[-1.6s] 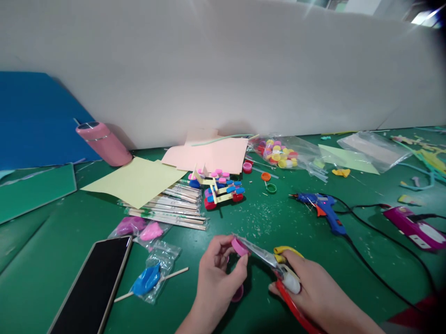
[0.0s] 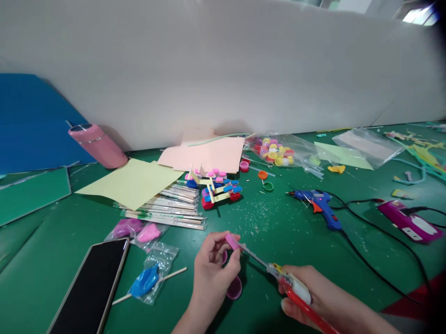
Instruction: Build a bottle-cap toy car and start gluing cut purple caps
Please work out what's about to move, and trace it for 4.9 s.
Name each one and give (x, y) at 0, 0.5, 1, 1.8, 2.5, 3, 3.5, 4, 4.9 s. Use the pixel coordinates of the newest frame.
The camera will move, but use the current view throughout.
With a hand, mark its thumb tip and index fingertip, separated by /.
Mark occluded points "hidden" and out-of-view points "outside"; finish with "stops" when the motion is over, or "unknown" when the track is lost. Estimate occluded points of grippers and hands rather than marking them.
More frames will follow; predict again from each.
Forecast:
red and yellow handled scissors: (282, 278) (281, 283) (281, 271) (280, 268) (284, 268) (279, 266) (284, 265) (285, 249) (274, 243)
pink-purple bottle cap: (232, 242) (232, 242) (229, 240) (231, 241) (233, 243) (233, 244) (234, 244) (239, 245) (243, 246)
left hand: (239, 248)/(231, 237) (239, 245)/(232, 240) (237, 243)/(231, 236) (240, 249)/(232, 239) (240, 250)/(233, 240) (240, 252)/(234, 241) (241, 250)/(234, 242) (245, 253)/(238, 238) (248, 254)/(243, 236)
right hand: (276, 304)/(289, 302) (278, 282)/(281, 316) (279, 294)/(285, 282) (278, 286)/(284, 270) (279, 286)/(286, 275) (275, 284)/(281, 267) (278, 281)/(283, 268) (271, 260)/(274, 254) (253, 258)/(258, 243)

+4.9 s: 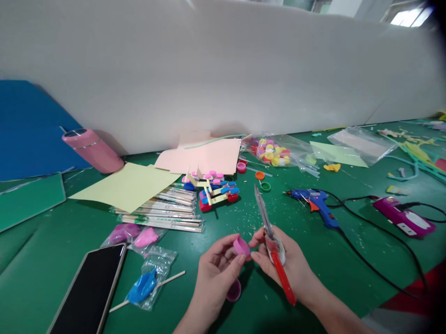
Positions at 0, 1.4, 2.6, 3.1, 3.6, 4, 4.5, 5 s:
red and yellow handled scissors: (271, 243) (279, 267) (278, 270) (278, 256) (276, 269) (277, 271) (273, 236) (266, 229)
pink-purple bottle cap: (241, 247) (233, 244) (233, 246) (233, 244) (230, 243) (232, 244) (243, 250) (251, 247)
left hand: (246, 255)/(240, 237) (235, 253)/(231, 241) (237, 253)/(231, 244) (237, 251)/(231, 241) (235, 251)/(229, 240) (236, 252)/(230, 243) (247, 261)/(240, 246) (242, 253)/(249, 251)
right hand: (251, 258)/(256, 244) (275, 290)/(280, 268) (271, 285)/(283, 275) (270, 269)/(278, 265) (272, 291)/(277, 270) (270, 287)/(280, 281) (254, 249)/(260, 246) (254, 247)/(257, 238)

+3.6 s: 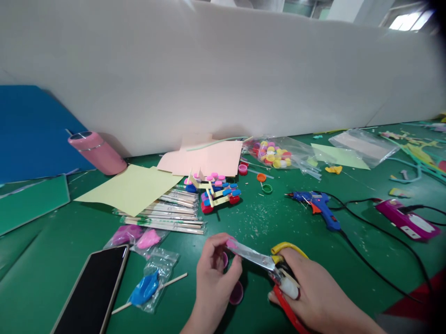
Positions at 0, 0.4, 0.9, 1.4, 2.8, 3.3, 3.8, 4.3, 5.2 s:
red and yellow handled scissors: (278, 272) (279, 274) (276, 238) (268, 232) (258, 230) (253, 231) (257, 233) (266, 231) (281, 245)
pink-purple bottle cap: (232, 245) (234, 246) (245, 252) (253, 250) (248, 245) (243, 246) (246, 249) (240, 253) (233, 245)
left hand: (238, 253)/(231, 242) (238, 254)/(232, 245) (250, 263)/(242, 248) (244, 255)/(251, 253) (243, 259)/(249, 256) (235, 258)/(239, 269) (230, 246)/(230, 241) (241, 260)/(244, 241) (231, 248)/(237, 235)
right hand: (275, 294)/(280, 273) (273, 290)/(282, 284) (256, 251)/(262, 248) (256, 250)/(259, 240) (250, 241)/(252, 236) (248, 242)/(250, 239) (250, 244)/(252, 239) (250, 247)/(255, 231) (274, 264)/(277, 254)

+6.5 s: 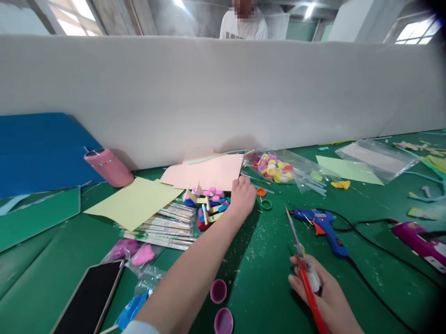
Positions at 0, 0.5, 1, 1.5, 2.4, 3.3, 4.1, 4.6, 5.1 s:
red and yellow handled scissors: (303, 263) (311, 259) (284, 288) (286, 295) (279, 290) (275, 297) (274, 307) (275, 317) (277, 312)
pink-purple bottle cap: (244, 207) (249, 246) (260, 330) outside (228, 287) (220, 272) stops
left hand: (255, 191)/(253, 184) (281, 230)/(281, 228) outside outside/(246, 326) (239, 297)/(237, 283) (219, 276)/(226, 271) (222, 280)/(225, 270) (225, 283)/(225, 277) (225, 283)/(224, 272)
right hand: (288, 274)/(288, 263) (294, 269)/(296, 258) (270, 322)/(266, 298) outside/(262, 302) (258, 300)/(262, 279) (264, 320)/(271, 300) outside/(274, 308) outside/(274, 329) outside/(281, 316)

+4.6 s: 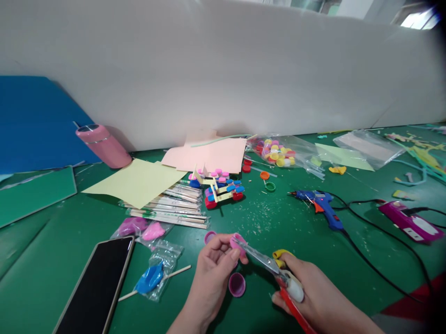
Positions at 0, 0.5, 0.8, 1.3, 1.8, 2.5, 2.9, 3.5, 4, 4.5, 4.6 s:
red and yellow handled scissors: (282, 276) (284, 272) (284, 269) (285, 273) (284, 263) (276, 266) (286, 260) (281, 266) (282, 268) (288, 266) (288, 269)
left hand: (241, 249)/(240, 245) (240, 249)/(239, 240) (242, 251)/(239, 239) (242, 251)/(237, 240) (240, 246)/(237, 240) (232, 244)/(233, 240) (233, 242)/(233, 236) (240, 250)/(237, 240) (240, 250)/(237, 243) (242, 248)/(238, 239) (241, 248)/(236, 238)
right hand: (278, 298)/(282, 285) (282, 296)/(287, 275) (279, 292)/(288, 271) (280, 295)/(289, 283) (278, 285)/(284, 275) (276, 280)/(270, 257) (281, 280)/(280, 257) (281, 292)/(282, 260) (277, 292)/(284, 273) (282, 289)/(289, 276) (283, 291)/(289, 274)

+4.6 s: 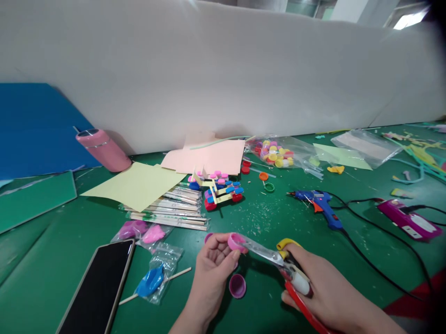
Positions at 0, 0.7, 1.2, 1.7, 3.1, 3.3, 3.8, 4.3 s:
right hand: (283, 291)/(289, 274) (281, 292)/(293, 274) (280, 299)/(289, 288) (283, 293)/(289, 279) (278, 294)/(285, 275) (279, 289)/(285, 266) (277, 290)/(289, 273) (279, 294)/(288, 276)

